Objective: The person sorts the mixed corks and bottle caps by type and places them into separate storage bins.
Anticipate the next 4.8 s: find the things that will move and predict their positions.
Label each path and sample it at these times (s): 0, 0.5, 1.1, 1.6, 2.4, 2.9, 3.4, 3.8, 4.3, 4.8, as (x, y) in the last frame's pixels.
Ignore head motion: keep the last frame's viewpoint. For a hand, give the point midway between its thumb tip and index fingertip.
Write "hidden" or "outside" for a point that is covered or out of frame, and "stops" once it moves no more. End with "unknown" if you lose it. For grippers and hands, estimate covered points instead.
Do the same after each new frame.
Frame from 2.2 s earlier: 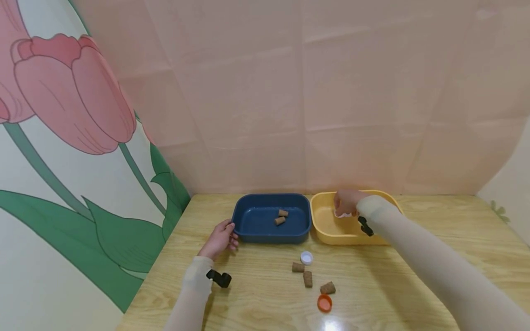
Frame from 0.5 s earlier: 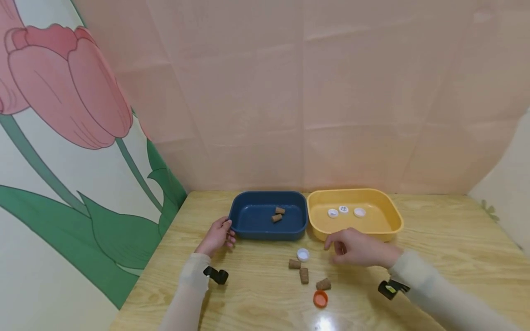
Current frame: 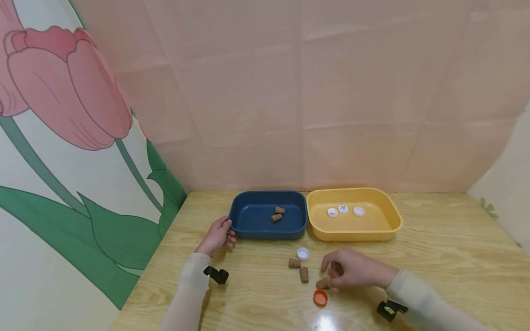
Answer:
brown cork: (323, 283) (323, 283) (323, 282) (321, 273) (314, 250) (310, 241) (305, 234) (299, 222) (292, 213) (284, 203)
right hand: (335, 281) (334, 286) (333, 286) (332, 276) (324, 253) (320, 246) (315, 237) (308, 226) (301, 215) (293, 206)

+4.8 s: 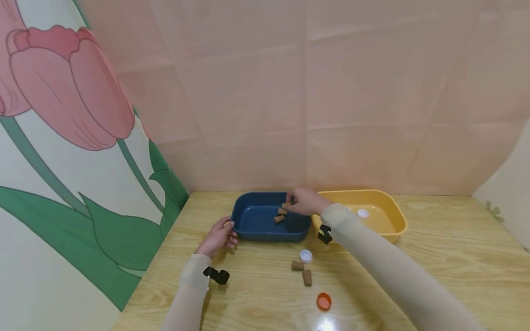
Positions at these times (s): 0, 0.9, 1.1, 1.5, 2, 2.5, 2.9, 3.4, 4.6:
brown cork: (287, 205) (273, 202) (271, 203) (272, 210) (273, 213) (275, 210) stops
right hand: (296, 208) (283, 206) (281, 208) (281, 213) (282, 217) (287, 210) (300, 209) (314, 250) (313, 260)

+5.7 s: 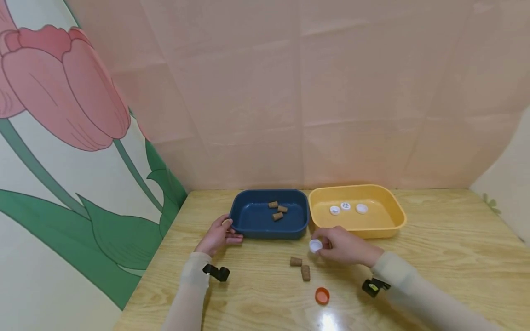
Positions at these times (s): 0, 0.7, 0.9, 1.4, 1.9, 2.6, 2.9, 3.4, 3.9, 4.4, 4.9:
white bottle cap: (316, 246) (334, 214) (339, 207) (350, 197) (359, 193) (363, 204) stops
right hand: (324, 249) (342, 218) (348, 211) (358, 199) (368, 200) (374, 204) (373, 204) (372, 198) (359, 199) (355, 220) (345, 244)

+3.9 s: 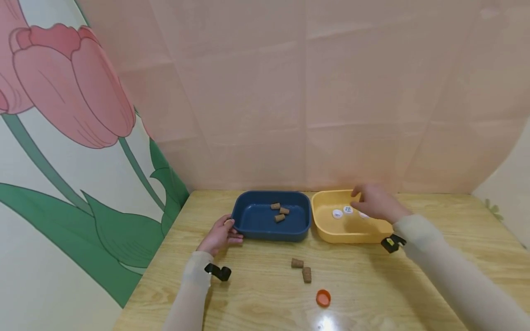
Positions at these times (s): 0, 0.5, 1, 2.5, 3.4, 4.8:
brown cork: (306, 274) (306, 274) (306, 274) (306, 273) (304, 252) (281, 212)
right hand: (361, 202) (358, 222) (347, 247) (318, 278) (316, 254) (292, 215)

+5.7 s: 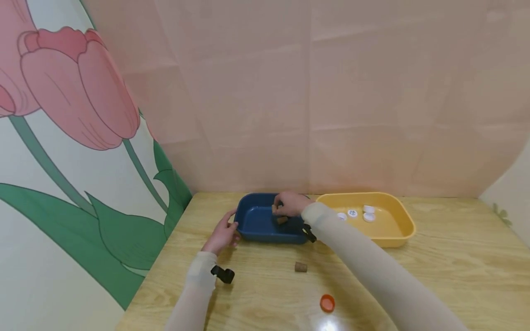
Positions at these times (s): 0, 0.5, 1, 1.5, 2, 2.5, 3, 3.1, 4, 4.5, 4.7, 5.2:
orange bottle cap: (327, 303) (327, 303) (327, 303) (327, 303) (327, 303) (327, 303) (327, 303) (327, 303) (328, 303) (330, 291) (333, 276) (341, 238)
right hand: (284, 212) (283, 212) (285, 212) (285, 211) (288, 209) (299, 228) (325, 280) (330, 291) (339, 308) (340, 293) (343, 280) (352, 242)

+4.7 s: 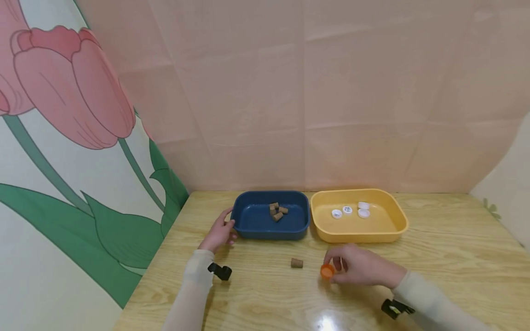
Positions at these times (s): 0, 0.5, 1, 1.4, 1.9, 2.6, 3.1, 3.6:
orange bottle cap: (328, 271) (336, 234) (341, 206) (338, 202) stops
right hand: (338, 275) (347, 238) (351, 211) (347, 205) (346, 207) (350, 212) (347, 210) (350, 204)

